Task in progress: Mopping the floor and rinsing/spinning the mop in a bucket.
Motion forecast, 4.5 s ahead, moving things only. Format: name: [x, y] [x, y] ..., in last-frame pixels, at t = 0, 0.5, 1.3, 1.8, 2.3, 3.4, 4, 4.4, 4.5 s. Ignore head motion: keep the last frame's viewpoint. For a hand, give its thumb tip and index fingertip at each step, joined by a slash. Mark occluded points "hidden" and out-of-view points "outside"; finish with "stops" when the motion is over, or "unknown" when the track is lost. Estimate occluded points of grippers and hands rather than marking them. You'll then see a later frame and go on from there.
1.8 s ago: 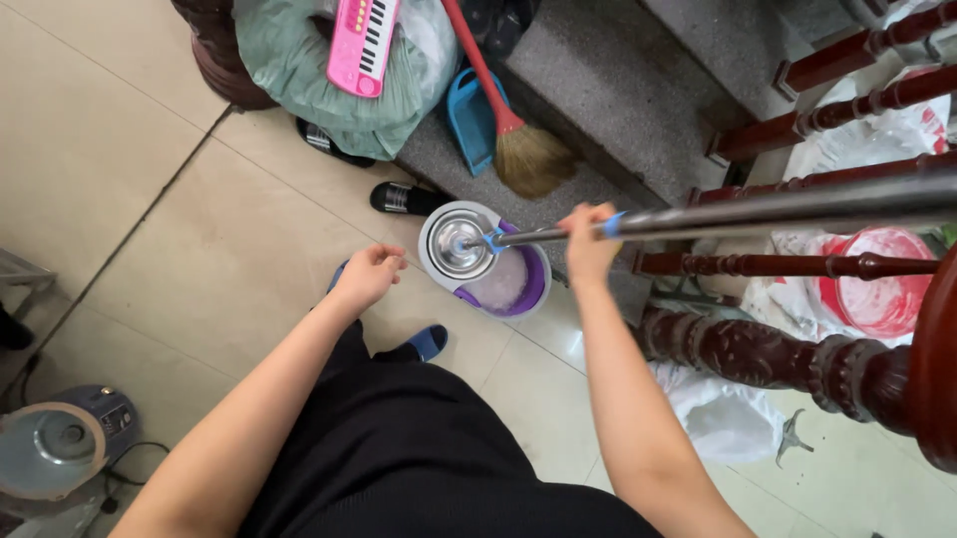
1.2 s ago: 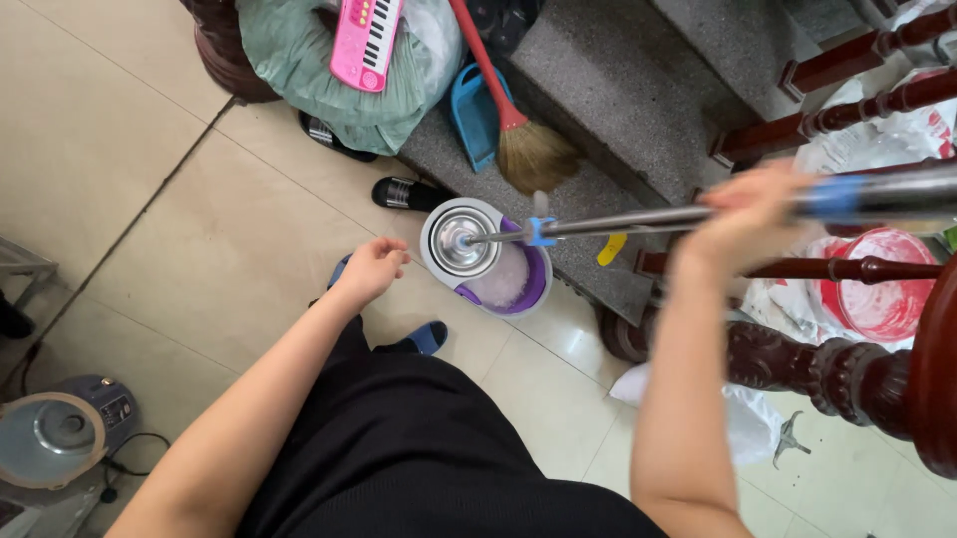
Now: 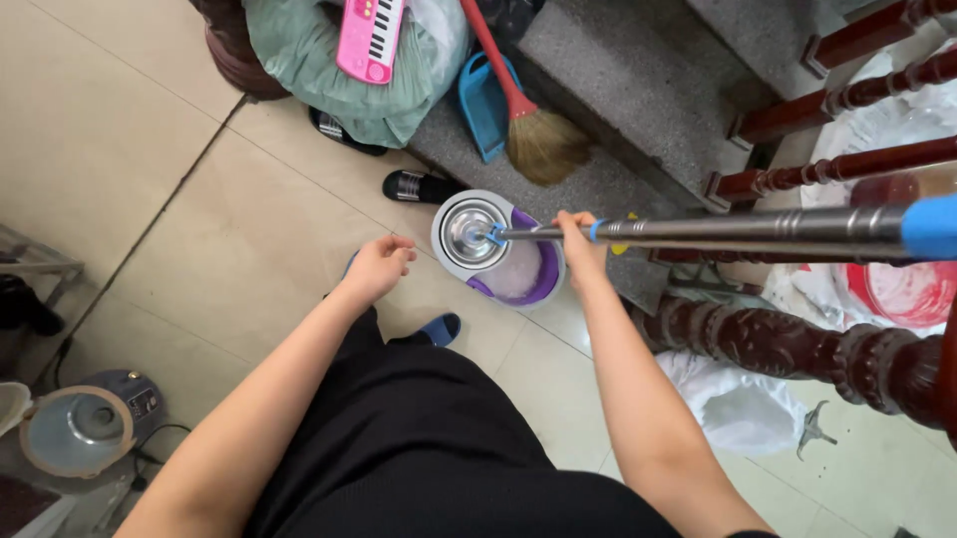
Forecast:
spin mop with steel and blue handle: [595, 230] [671, 205] [625, 222] [874, 165] [623, 205] [589, 221] [591, 241] [682, 272] [715, 295]
left hand: [404, 253]/[411, 247] [412, 258]/[419, 253] [418, 260]/[424, 253] [420, 256]/[424, 251] [403, 254]/[409, 248] [391, 255]/[397, 247] [399, 260]/[405, 253] [433, 263]/[437, 259] [452, 267]/[456, 264]
right hand: [567, 212]/[568, 223] [639, 179]/[636, 194] [591, 201]/[591, 212] [769, 138]/[767, 140] [590, 191]/[592, 197] [553, 210]/[558, 220] [557, 225]/[562, 236] [631, 239]/[638, 257] [658, 255]/[666, 279]

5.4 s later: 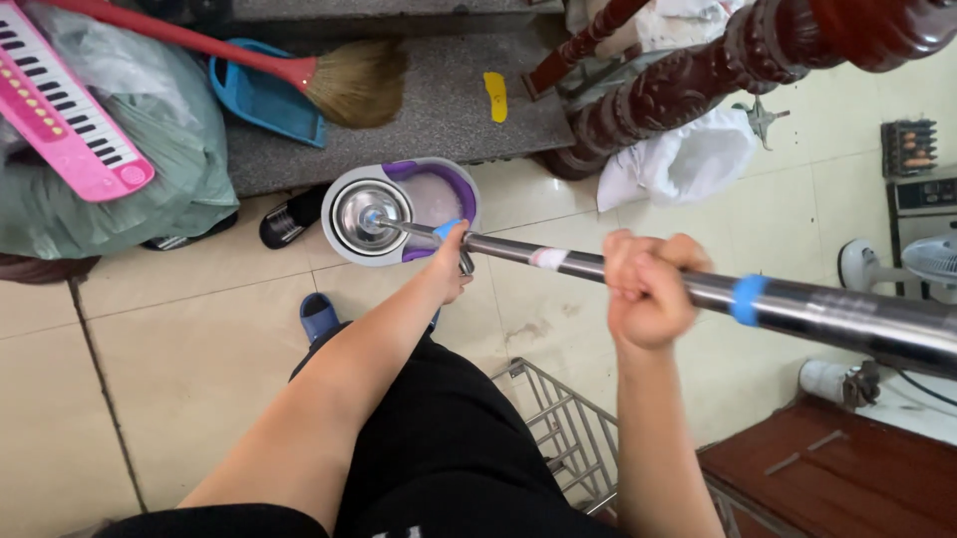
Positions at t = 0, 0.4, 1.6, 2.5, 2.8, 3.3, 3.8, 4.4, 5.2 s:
spin mop with steel and blue handle: [748, 299] [662, 267] [264, 230] outside hidden hidden hidden hidden hidden
left hand: [466, 222]/[465, 243] [453, 214]/[460, 241] [220, 325]/[225, 318] outside outside unknown
right hand: [640, 258]/[659, 284] [575, 234]/[601, 256] [191, 330]/[198, 297] unknown

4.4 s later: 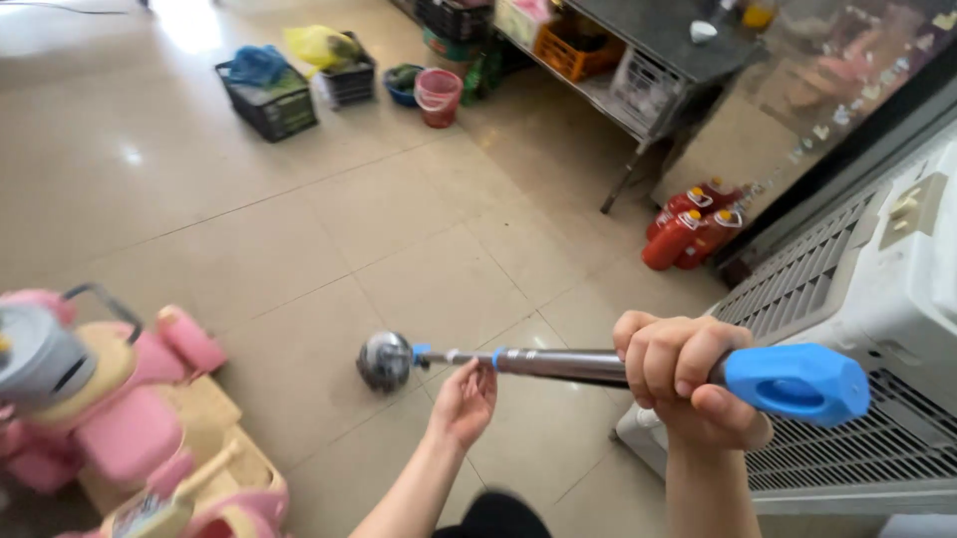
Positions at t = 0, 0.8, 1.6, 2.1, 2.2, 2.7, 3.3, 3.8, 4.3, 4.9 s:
spin mop with steel and blue handle: [496, 360] [518, 55] outside outside outside outside [503, 23] [495, 47] [500, 9] [515, 10]
left hand: [476, 359]/[481, 359] [506, 108]/[512, 108] [528, 13]/[531, 17] outside [511, 3]/[510, 6] [509, 3]/[504, 1] [509, 69]/[504, 69] [499, 80]/[492, 80] [505, 55]/[499, 55] [525, 36]/[519, 48]
right hand: [711, 401]/[698, 391] outside outside outside outside outside outside outside/[496, 3] outside outside

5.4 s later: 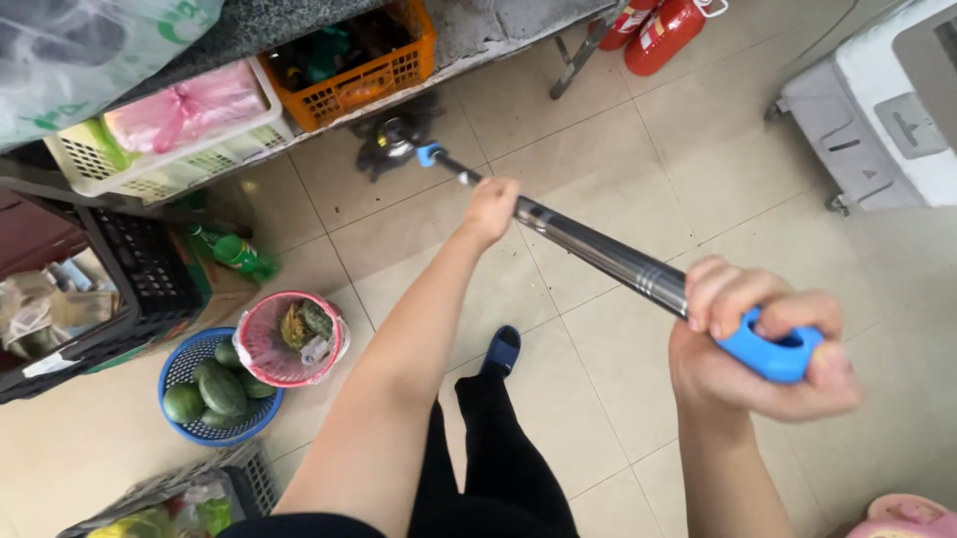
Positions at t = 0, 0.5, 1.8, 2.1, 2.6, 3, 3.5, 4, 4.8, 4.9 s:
spin mop with steel and blue handle: [516, 206] [613, 273] [542, 272] [446, 254] [573, 297] [410, 254] [344, 280] [396, 273] [387, 276] [372, 265]
left hand: [514, 186]/[516, 198] [606, 252]/[605, 271] [536, 237]/[539, 252] [440, 219]/[447, 234] [560, 257]/[562, 276] [412, 221]/[415, 237] [344, 239]/[355, 255] [390, 242]/[400, 255] [376, 239]/[390, 254] [364, 231]/[378, 247]
right hand: [842, 343]/[766, 332] outside [883, 472]/[816, 455] [687, 394]/[657, 396] outside/[880, 458] [603, 391]/[573, 388] [508, 393]/[492, 399] [598, 388]/[572, 392] [589, 374]/[572, 375] [573, 354]/[556, 356]

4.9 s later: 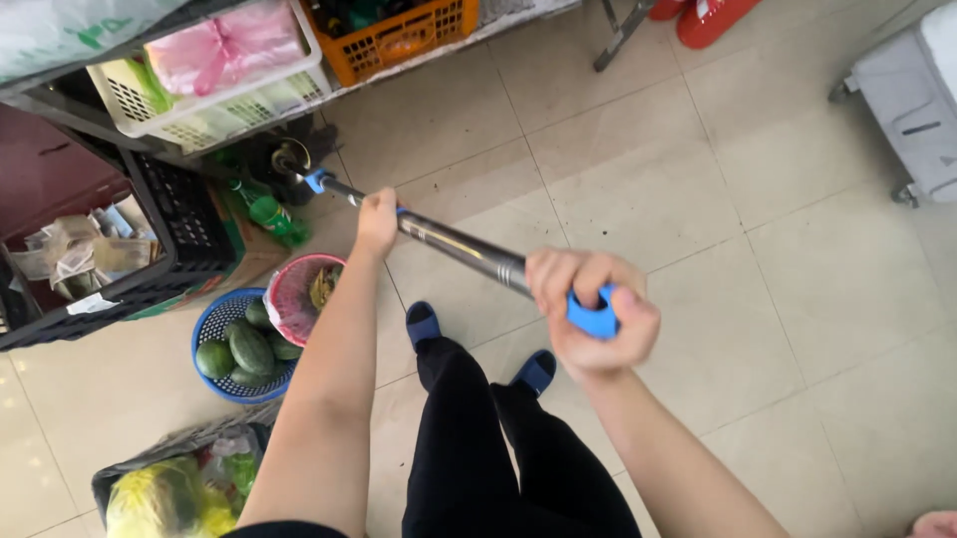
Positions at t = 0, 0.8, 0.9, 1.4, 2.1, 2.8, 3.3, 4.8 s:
spin mop with steel and blue handle: [399, 218] [410, 231] [423, 231] [390, 218] [546, 209] [585, 193] [677, 196] [732, 202]
left hand: [393, 194]/[406, 212] [399, 204]/[414, 223] [411, 207]/[426, 228] [382, 191]/[398, 212] [530, 183]/[534, 201] [555, 202]/[562, 196] [640, 198]/[650, 199] [679, 207]/[690, 210]
right hand: [620, 301]/[599, 307] [638, 338]/[613, 351] [667, 342]/[638, 355] [592, 313]/[572, 326] [806, 391]/[757, 391] [760, 283]/[732, 295] [788, 317]/[773, 330] [830, 338]/[815, 348]

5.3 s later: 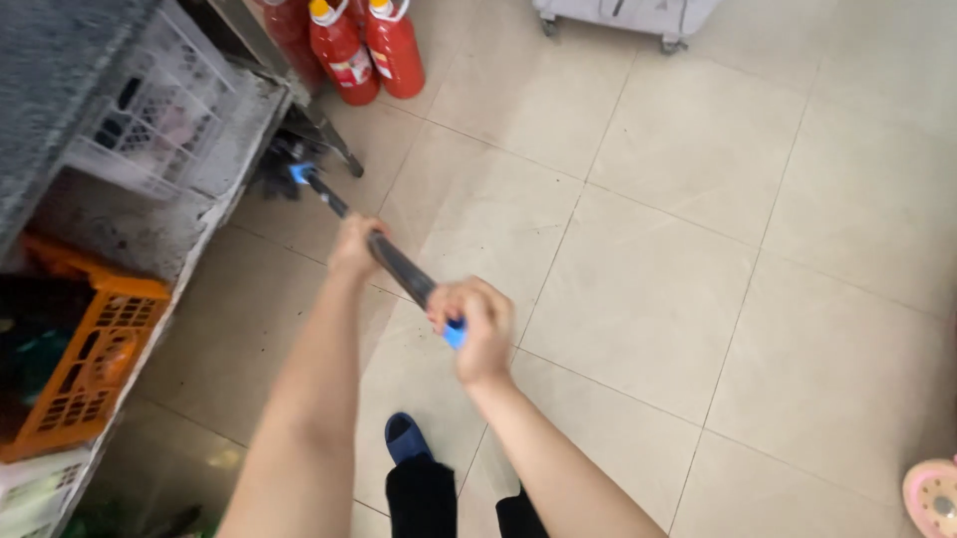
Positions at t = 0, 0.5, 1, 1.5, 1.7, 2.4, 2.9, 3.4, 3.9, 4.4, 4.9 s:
spin mop with steel and blue handle: [374, 241] [422, 260] [326, 225] [397, 263] [380, 244] [417, 298] [348, 256] [427, 272] [386, 268] [379, 273] [348, 297]
left hand: [384, 248]/[384, 236] [428, 270]/[431, 260] [348, 236]/[353, 230] [414, 273]/[421, 271] [400, 254]/[404, 253] [424, 300]/[430, 295] [360, 263]/[365, 258] [436, 277]/[439, 273] [394, 267]/[400, 264] [377, 262]/[381, 259] [346, 279]/[350, 278]
right hand: [464, 294]/[460, 319] [564, 325]/[550, 340] [420, 282]/[412, 297] [535, 374]/[519, 389] [505, 341]/[490, 354] [611, 381]/[594, 399] [450, 320]/[441, 334] [634, 305]/[609, 312] [537, 289]/[527, 309] [482, 296]/[473, 303] [406, 348]/[399, 322]

